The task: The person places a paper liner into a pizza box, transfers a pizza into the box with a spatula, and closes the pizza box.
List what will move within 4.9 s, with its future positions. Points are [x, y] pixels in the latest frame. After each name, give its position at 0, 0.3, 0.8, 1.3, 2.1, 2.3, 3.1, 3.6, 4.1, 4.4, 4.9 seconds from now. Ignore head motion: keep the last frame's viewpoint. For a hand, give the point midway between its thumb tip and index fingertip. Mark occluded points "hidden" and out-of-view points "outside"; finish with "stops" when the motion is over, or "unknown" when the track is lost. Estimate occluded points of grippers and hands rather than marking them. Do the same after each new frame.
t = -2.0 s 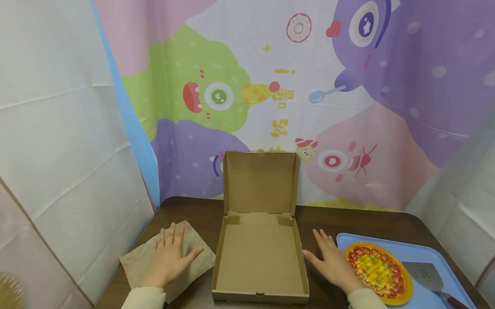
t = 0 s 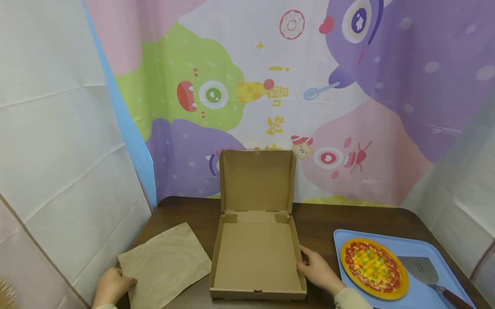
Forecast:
brown paper liner: [164, 264] [163, 263] [160, 256] [165, 239] [225, 234] [235, 238] [252, 246] [257, 250] [259, 252] stops
left hand: [135, 275] [131, 272] [124, 256] [130, 238] [190, 226] [201, 226] [221, 232] [223, 237] [223, 241] [224, 244] [226, 244]

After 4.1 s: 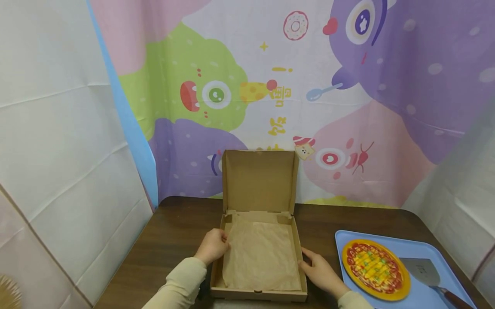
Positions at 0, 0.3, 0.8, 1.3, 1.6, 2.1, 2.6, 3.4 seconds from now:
left hand: [225, 241] [225, 244] [228, 244] [229, 248] [229, 247] [227, 244] [247, 229] [287, 241]
right hand: [294, 249] [294, 249] [294, 250] [294, 250] [294, 250] [292, 250] [298, 244] [346, 234]

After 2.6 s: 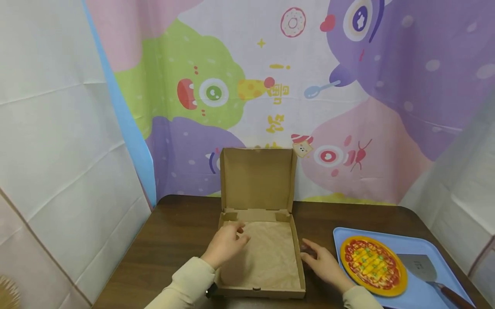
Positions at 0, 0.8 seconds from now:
left hand: [246, 227] [285, 239]
right hand: [297, 242] [344, 231]

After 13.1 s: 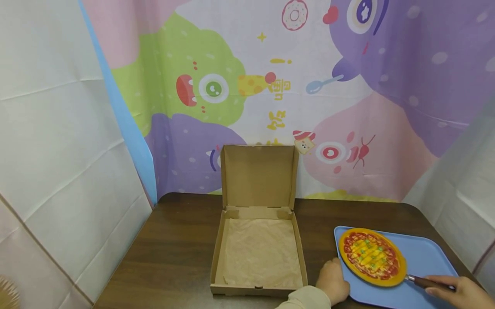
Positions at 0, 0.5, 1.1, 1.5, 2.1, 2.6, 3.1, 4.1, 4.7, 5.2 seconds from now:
toy pizza with yellow crust: [373, 257] [377, 249] [369, 233] [356, 223] [329, 216] [299, 216] [275, 224] [258, 244] stops
metal spatula with wooden handle: [408, 277] [412, 271] [404, 253] [391, 244] [363, 232] [331, 228] [306, 231] [288, 247] [287, 246] [286, 243]
right hand: [410, 280] [414, 273] [409, 253] [397, 243] [367, 231] [336, 227] [311, 230] [292, 243] [291, 242] [291, 239]

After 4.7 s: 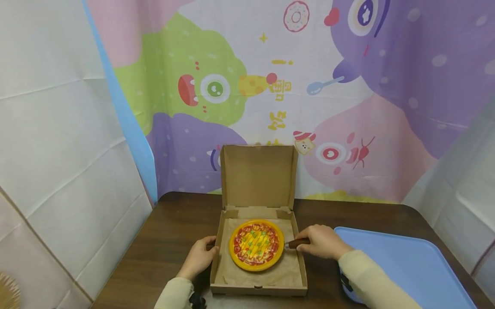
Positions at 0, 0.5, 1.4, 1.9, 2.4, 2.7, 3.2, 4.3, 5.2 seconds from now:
metal spatula with wooden handle: [286, 245] [286, 243] [287, 237] [287, 236] [294, 242] [297, 243] [297, 243] [302, 238] [325, 215]
right hand: [291, 242] [291, 239] [291, 231] [292, 230] [300, 231] [305, 232] [306, 231] [314, 227] [343, 217]

